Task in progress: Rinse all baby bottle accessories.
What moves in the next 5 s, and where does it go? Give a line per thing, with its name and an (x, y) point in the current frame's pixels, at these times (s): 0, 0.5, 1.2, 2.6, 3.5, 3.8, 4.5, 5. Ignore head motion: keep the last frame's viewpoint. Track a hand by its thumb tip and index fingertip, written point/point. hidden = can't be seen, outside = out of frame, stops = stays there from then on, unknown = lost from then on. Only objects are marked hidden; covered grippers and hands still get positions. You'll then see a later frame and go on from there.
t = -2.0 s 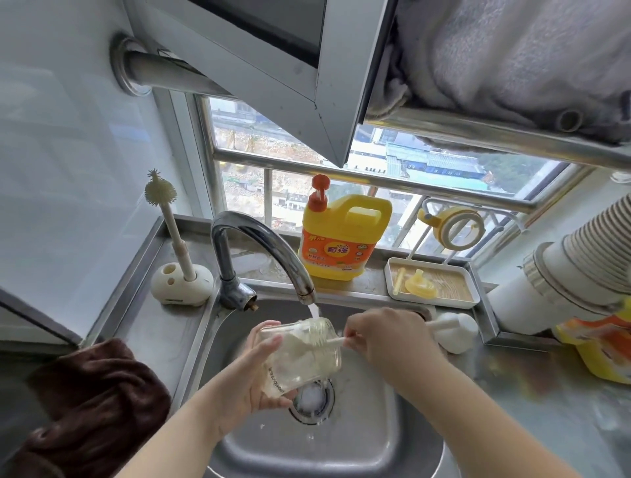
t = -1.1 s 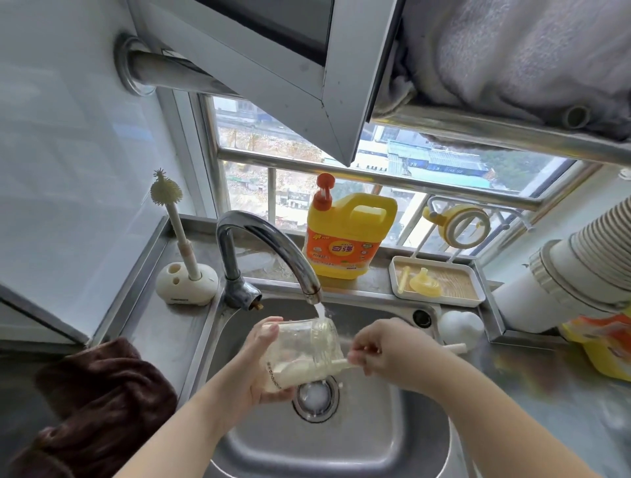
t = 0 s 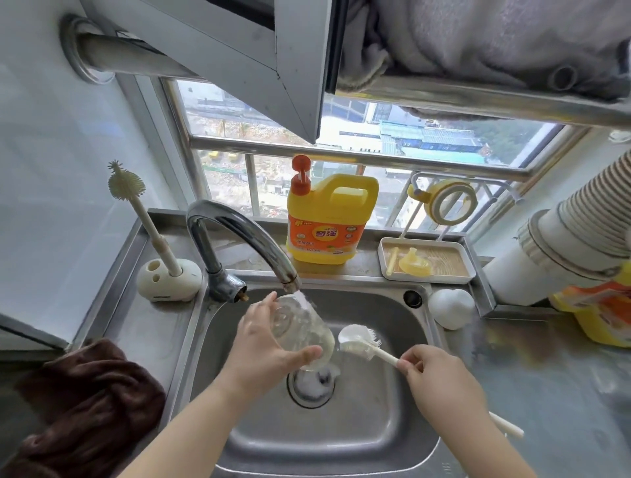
clear baby bottle: (301, 330) (306, 324) (275, 348) (281, 339) (288, 332) (285, 334) (283, 333) (300, 355)
white long-handled bottle brush: (414, 372) (421, 378) (361, 321) (369, 325) (356, 329) (343, 340) (360, 326) (423, 371)
left hand: (324, 351)/(277, 288) (307, 336)/(278, 291) (279, 399)/(271, 328) (281, 336)/(277, 312) (284, 348)/(276, 299) (291, 366)/(276, 296) (279, 321)/(272, 307) (302, 356)/(278, 309)
right hand: (401, 357)/(399, 366) (406, 367)/(404, 376) (338, 316)/(337, 321) (345, 311)/(342, 314) (330, 322)/(330, 330) (318, 339)/(320, 349) (337, 319)/(336, 324) (400, 354)/(400, 361)

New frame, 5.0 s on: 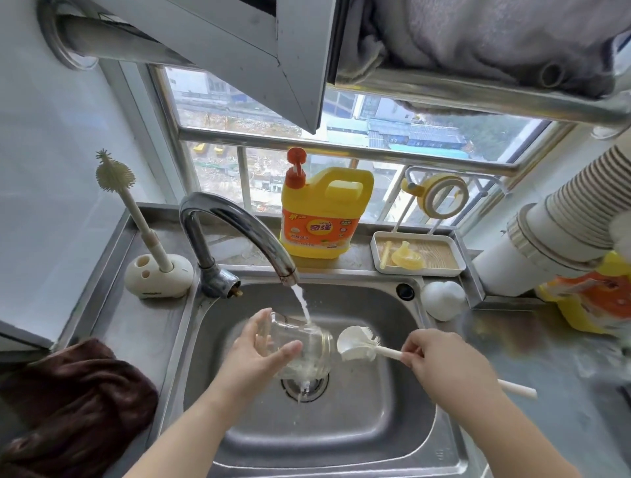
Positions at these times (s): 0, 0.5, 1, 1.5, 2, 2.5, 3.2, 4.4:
clear baby bottle: (299, 348) (327, 351) (407, 305) (462, 241) stops
white long-handled bottle brush: (419, 361) (432, 390) (499, 340) (535, 297) (518, 305) (518, 335) (526, 357) (356, 363)
white bottle cap: (444, 300) (444, 300) (444, 300) (444, 300) (444, 300) (446, 300) (440, 303) (293, 343)
left hand: (301, 349)/(274, 303) (348, 375)/(315, 314) (425, 330)/(397, 275) (478, 261)/(448, 219) (465, 251)/(447, 215) (455, 281)/(452, 263) (468, 305)/(442, 286) (289, 354)/(287, 321)
right hand: (397, 345)/(397, 352) (422, 377)/(417, 385) (490, 339)/(486, 340) (534, 293)/(522, 283) (514, 306)/(505, 289) (518, 339)/(507, 320) (526, 370)/(515, 346) (340, 356)/(327, 352)

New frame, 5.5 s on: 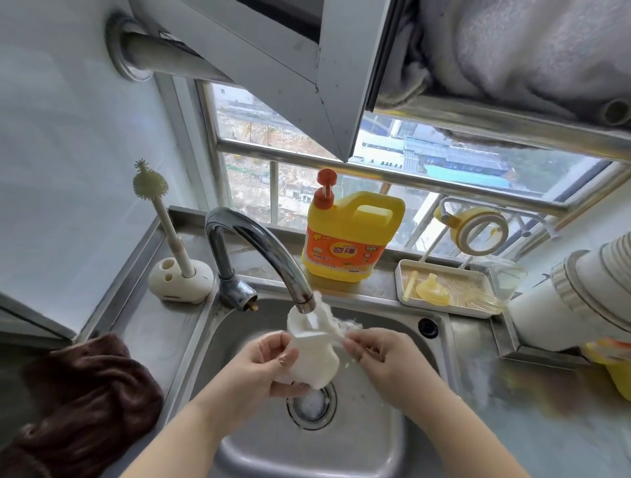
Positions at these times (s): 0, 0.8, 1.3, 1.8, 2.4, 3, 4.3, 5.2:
white long-handled bottle brush: (367, 353) (379, 348) (392, 346) (402, 355) (404, 359) (365, 367) (379, 378) (349, 370)
white bottle cap: (312, 363) (296, 346) (310, 361) (308, 356) (301, 357) (309, 377) (299, 357) (299, 340)
left hand: (306, 350)/(305, 354) (298, 335)/(304, 334) (313, 346)/(312, 351) (305, 344)/(310, 348) (304, 346)/(312, 342) (315, 372)/(298, 377) (314, 391)/(311, 330) (319, 376)/(305, 316)
right hand: (344, 345)/(337, 339) (357, 343)/(349, 342) (368, 340)/(357, 339) (372, 346)/(364, 350) (374, 350)/(364, 349) (341, 358)/(334, 347) (338, 369)/(337, 383) (325, 352)/(317, 373)

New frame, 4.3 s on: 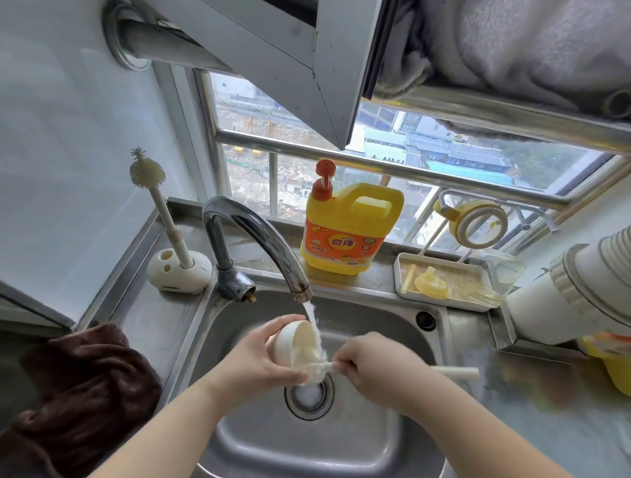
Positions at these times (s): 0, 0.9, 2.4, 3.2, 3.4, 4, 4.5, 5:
white long-handled bottle brush: (375, 369) (345, 360) (345, 370) (341, 377) (343, 373) (340, 381) (391, 344) (377, 373)
white bottle cap: (296, 346) (295, 330) (295, 333) (300, 324) (300, 323) (304, 328) (310, 347) (299, 343)
left hand: (310, 380)/(308, 320) (315, 365)/(302, 306) (320, 363)/(306, 306) (321, 328)/(306, 304) (317, 325)/(306, 302) (317, 345)/(300, 302) (318, 342)/(316, 321) (318, 342)/(308, 314)
right hand: (334, 359)/(333, 373) (322, 342)/(314, 363) (328, 348)/(320, 377) (323, 356)/(319, 378) (324, 353)/(320, 376) (318, 355)/(310, 387) (345, 354)/(349, 351) (330, 354)/(334, 364)

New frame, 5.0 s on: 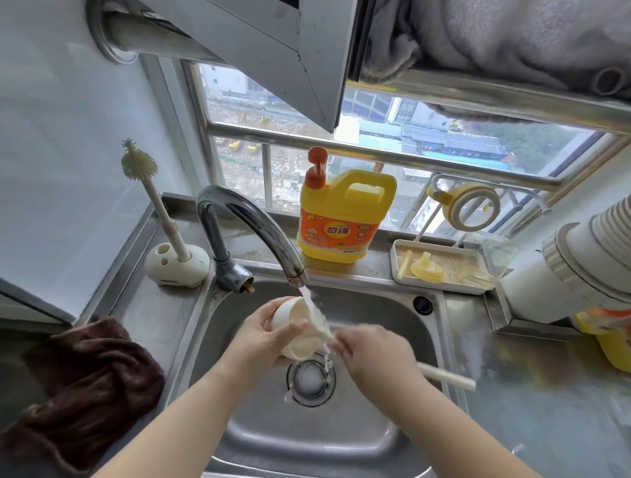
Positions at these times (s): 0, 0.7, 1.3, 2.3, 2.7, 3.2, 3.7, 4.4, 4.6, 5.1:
white long-handled bottle brush: (375, 355) (379, 360) (361, 359) (357, 358) (376, 373) (427, 381) (531, 341) (517, 325) (512, 330) (427, 333)
white bottle cap: (297, 328) (310, 333) (310, 324) (301, 319) (295, 336) (363, 362) (449, 281) (444, 263) stops
left hand: (316, 326)/(305, 300) (318, 314)/(315, 311) (316, 322)/(313, 296) (320, 333)/(307, 301) (321, 355)/(284, 317) (388, 395)/(362, 342) (476, 307)/(436, 276) (451, 281)/(431, 242) (447, 280)/(428, 239) (356, 329)/(351, 305)
right hand: (328, 338)/(333, 347) (335, 337)/(338, 351) (330, 341)/(340, 368) (332, 340)/(330, 358) (356, 351)/(351, 377) (412, 361)/(405, 380) (522, 331)/(511, 339) (510, 317)/(503, 324) (503, 319)/(493, 325) (415, 325)/(408, 332)

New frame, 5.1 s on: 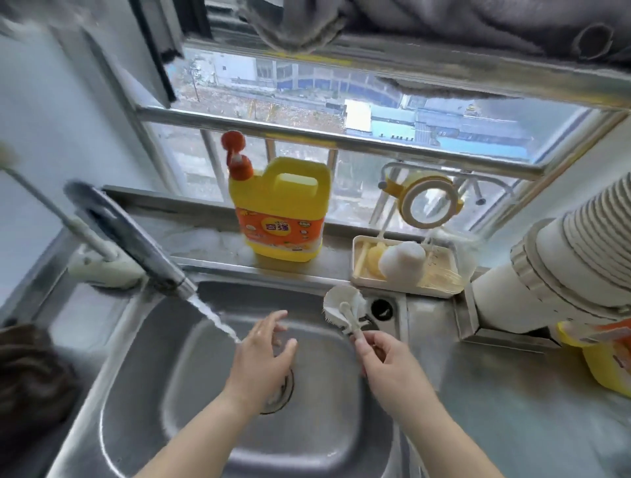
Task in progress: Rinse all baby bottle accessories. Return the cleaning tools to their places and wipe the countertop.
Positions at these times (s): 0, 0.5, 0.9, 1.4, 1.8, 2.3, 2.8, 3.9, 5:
white long-handled bottle brush: (367, 347) (280, 359) (272, 362) (278, 357) (281, 364) (276, 366) (320, 391) (235, 383) (18, 189)
thin white straw brush: outside outside outside outside outside outside outside (296, 382) (95, 250)
left hand: (294, 339)/(291, 311) (173, 291)/(173, 268) (178, 277)/(184, 258) (173, 273)/(177, 258) (174, 274)/(181, 259) (262, 388)/(263, 375) (315, 413)/(321, 415) (234, 407)/(243, 402) (19, 201)/(33, 193)
right hand: (354, 337)/(347, 345) (273, 352)/(262, 356) (267, 361)/(256, 363) (271, 355)/(261, 359) (275, 364)/(264, 366) (280, 346)/(275, 347) outside (287, 409)/(292, 418) (58, 241)/(49, 241)

